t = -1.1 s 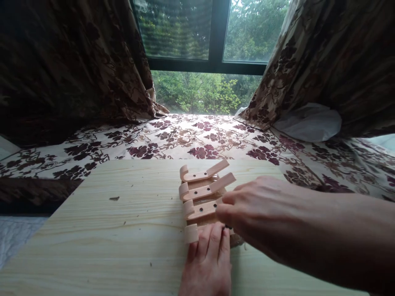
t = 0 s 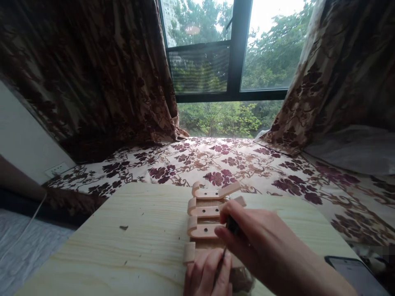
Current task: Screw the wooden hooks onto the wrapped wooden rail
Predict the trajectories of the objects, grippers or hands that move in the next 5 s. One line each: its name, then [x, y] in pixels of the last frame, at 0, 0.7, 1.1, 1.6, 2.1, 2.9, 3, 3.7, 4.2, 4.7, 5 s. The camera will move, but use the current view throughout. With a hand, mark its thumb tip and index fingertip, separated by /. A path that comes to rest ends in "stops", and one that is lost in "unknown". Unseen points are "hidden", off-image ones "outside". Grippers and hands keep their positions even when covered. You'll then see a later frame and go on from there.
black-handled screwdriver: [230, 230] [237, 230] [236, 236] [238, 235] hidden hidden hidden [224, 257] [227, 252] stops
left hand: [224, 274]/[232, 255] [222, 278]/[233, 261] [222, 280]/[234, 261] [225, 283]/[234, 263] [225, 279]/[235, 262] [224, 280]/[235, 266] [225, 281]/[234, 265] [223, 280]/[235, 264] [225, 280]/[234, 257] [226, 280]/[236, 266] [226, 280]/[234, 256]
right hand: [223, 230]/[230, 238] [229, 231]/[243, 240] [230, 238]/[242, 248] [230, 240]/[237, 246] [242, 259]/[240, 278] [228, 246]/[231, 265] [228, 246]/[228, 263] [235, 248]/[249, 272] [235, 240]/[248, 260] [232, 240]/[231, 257] [237, 239]/[239, 252]

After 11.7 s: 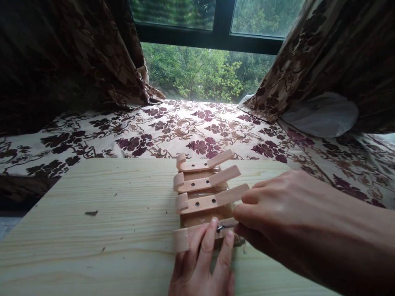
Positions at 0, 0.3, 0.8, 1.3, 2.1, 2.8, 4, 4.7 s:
black-handled screwdriver: hidden [232, 234] [235, 240] hidden hidden hidden hidden [234, 242]
left hand: [231, 267]/[230, 238] [230, 267]/[224, 236] [227, 261]/[227, 233] [222, 256]/[224, 232] [228, 263]/[224, 235] [231, 263]/[223, 231] [227, 257]/[225, 230] [228, 260]/[227, 230]

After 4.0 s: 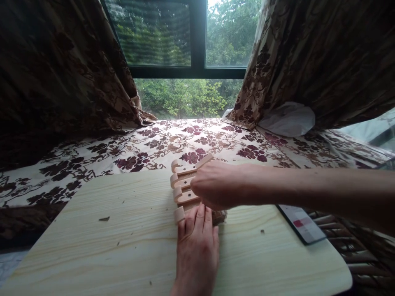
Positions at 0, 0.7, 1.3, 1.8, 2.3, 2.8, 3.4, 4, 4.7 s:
right hand: [206, 194]/[209, 198] [213, 196]/[217, 200] [213, 204]/[218, 213] [210, 195]/[213, 200] [215, 196]/[213, 204] [214, 197]/[217, 200] [212, 198]/[215, 203] [214, 195]/[219, 198] [218, 198]/[219, 202]

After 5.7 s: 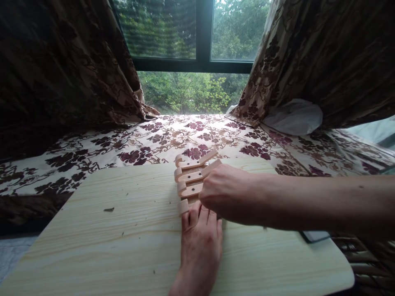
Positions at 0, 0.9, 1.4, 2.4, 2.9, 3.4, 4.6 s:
black-handled screwdriver: hidden hidden hidden [210, 183] [217, 191] [214, 196] [207, 190]
left hand: [214, 218]/[217, 208] [215, 218]/[214, 202] [215, 218]/[214, 201] [215, 218]/[213, 199] [217, 229]/[215, 206] [213, 231]/[215, 207] [206, 228]/[210, 211]
right hand: [215, 197]/[220, 207] [218, 187]/[218, 198] [219, 188]/[218, 197] [215, 186]/[218, 188] [225, 189]/[230, 194] [223, 190]/[228, 196] [218, 188]/[220, 193]

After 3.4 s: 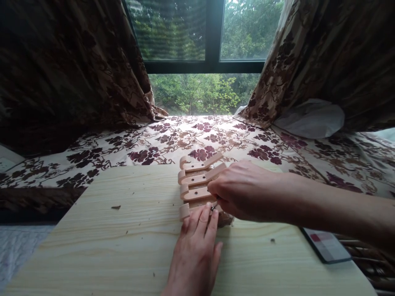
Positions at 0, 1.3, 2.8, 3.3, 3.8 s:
black-handled screwdriver: [217, 203] [209, 197] [219, 204] [215, 188] [214, 189]
left hand: [215, 238]/[218, 213] [208, 234]/[213, 217] unknown
right hand: [226, 198]/[231, 205] [221, 195]/[223, 201] [212, 205]/[213, 204] [209, 190]/[214, 191] [208, 189]/[213, 189]

